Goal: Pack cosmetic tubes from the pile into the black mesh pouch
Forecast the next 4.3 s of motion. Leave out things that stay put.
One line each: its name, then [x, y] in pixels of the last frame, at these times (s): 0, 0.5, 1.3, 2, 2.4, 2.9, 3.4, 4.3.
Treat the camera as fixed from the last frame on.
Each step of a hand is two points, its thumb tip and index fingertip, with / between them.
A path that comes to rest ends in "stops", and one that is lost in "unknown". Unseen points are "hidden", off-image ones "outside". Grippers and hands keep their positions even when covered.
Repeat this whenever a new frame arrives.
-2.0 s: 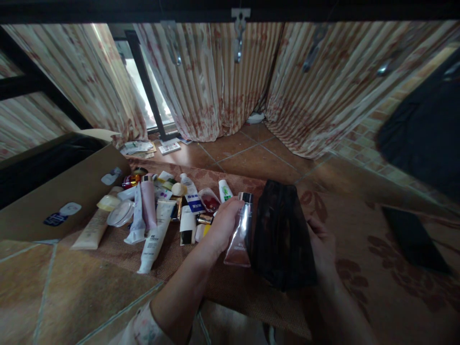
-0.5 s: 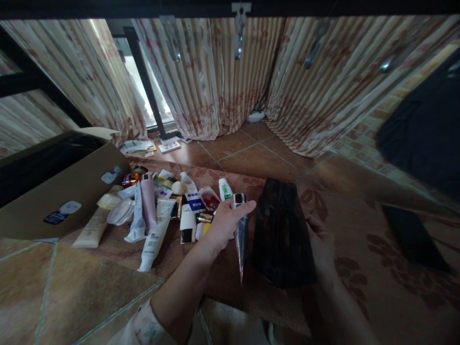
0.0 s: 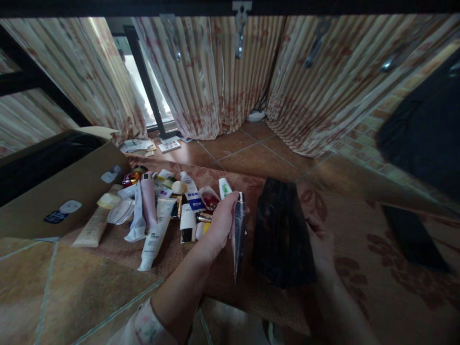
shiny metallic pink tube: [238, 233] [240, 235] [240, 240] [241, 235] [240, 228] [226, 263] [232, 298] [230, 305]
left hand: [237, 193]/[245, 206] [244, 199]/[243, 207] [252, 199]/[244, 209] [243, 190]/[244, 205] [231, 186]/[232, 197] [206, 229]/[205, 225] [227, 288]/[226, 272] [224, 314]/[250, 302]
right hand: [292, 217]/[293, 221] [294, 216]/[295, 221] [294, 216]/[296, 226] [303, 217]/[298, 221] [313, 226]/[309, 234] [320, 316]/[308, 317] [261, 328]/outside outside

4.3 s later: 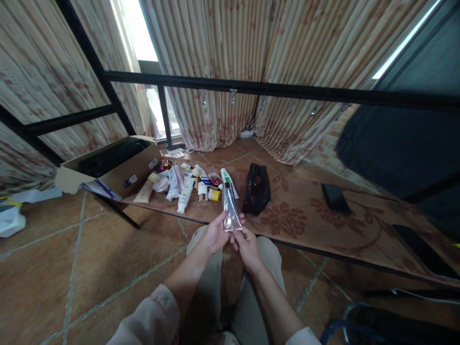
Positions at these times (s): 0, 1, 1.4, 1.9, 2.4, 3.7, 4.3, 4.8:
right hand: [233, 229]/[233, 237] [226, 226]/[228, 231] [225, 228]/[228, 229] [227, 227]/[230, 232] stops

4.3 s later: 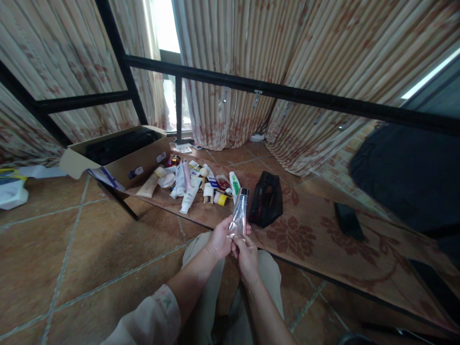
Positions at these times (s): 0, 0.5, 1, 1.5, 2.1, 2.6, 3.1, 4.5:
left hand: [232, 216]/[247, 222] [232, 216]/[248, 223] [232, 216]/[249, 224] [231, 216]/[248, 224] [232, 215]/[251, 225] [243, 224]/[245, 220] [240, 220]/[239, 217] [240, 230]/[241, 216]
right hand: [235, 236]/[235, 245] [237, 234]/[235, 247] [240, 235]/[235, 248] [243, 235]/[234, 248] [245, 229]/[235, 249] [245, 229]/[234, 246] [249, 233]/[233, 243] [247, 230]/[239, 243]

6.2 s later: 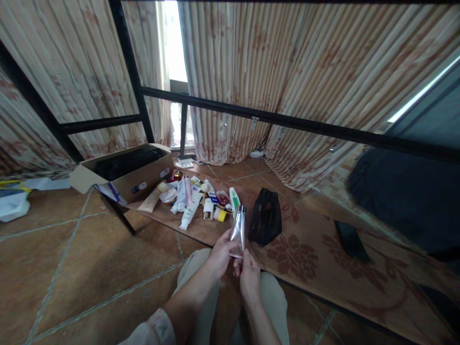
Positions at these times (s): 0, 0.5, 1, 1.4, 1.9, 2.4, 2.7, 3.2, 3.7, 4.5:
right hand: [246, 249]/[237, 264] [246, 249]/[237, 265] [246, 250]/[237, 265] [245, 249]/[237, 264] [245, 250]/[237, 264] [236, 252]/[234, 255] [237, 252]/[234, 257] [243, 252]/[236, 266] [241, 254]/[235, 266] [237, 252]/[235, 262]

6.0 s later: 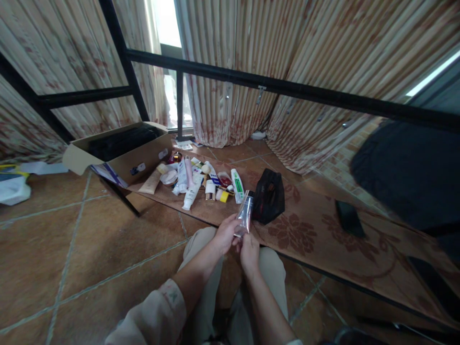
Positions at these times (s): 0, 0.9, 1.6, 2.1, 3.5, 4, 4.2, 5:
left hand: [243, 220]/[245, 219] [242, 219]/[244, 215] [243, 220]/[242, 216] [243, 221]/[244, 217] [241, 217]/[243, 219] [232, 210]/[248, 218] [234, 212]/[248, 219] [243, 219]/[244, 224]
right hand: [245, 233]/[237, 242] [240, 229]/[240, 237] [235, 230]/[236, 229] [248, 227]/[237, 239] [243, 228]/[237, 240] [241, 230]/[236, 239] stops

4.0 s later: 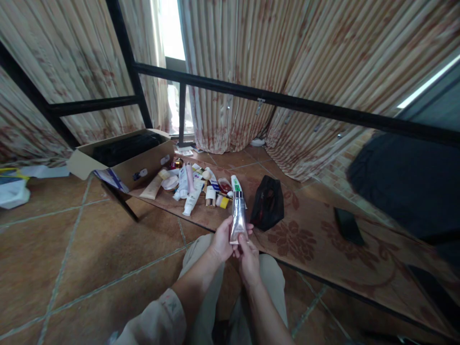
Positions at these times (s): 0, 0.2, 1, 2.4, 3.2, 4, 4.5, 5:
left hand: [232, 216]/[248, 224] [234, 218]/[248, 226] [243, 225]/[244, 230] [243, 225]/[238, 235] [243, 225]/[241, 234] [243, 224]/[239, 234] [242, 223]/[244, 231] [241, 222]/[248, 229]

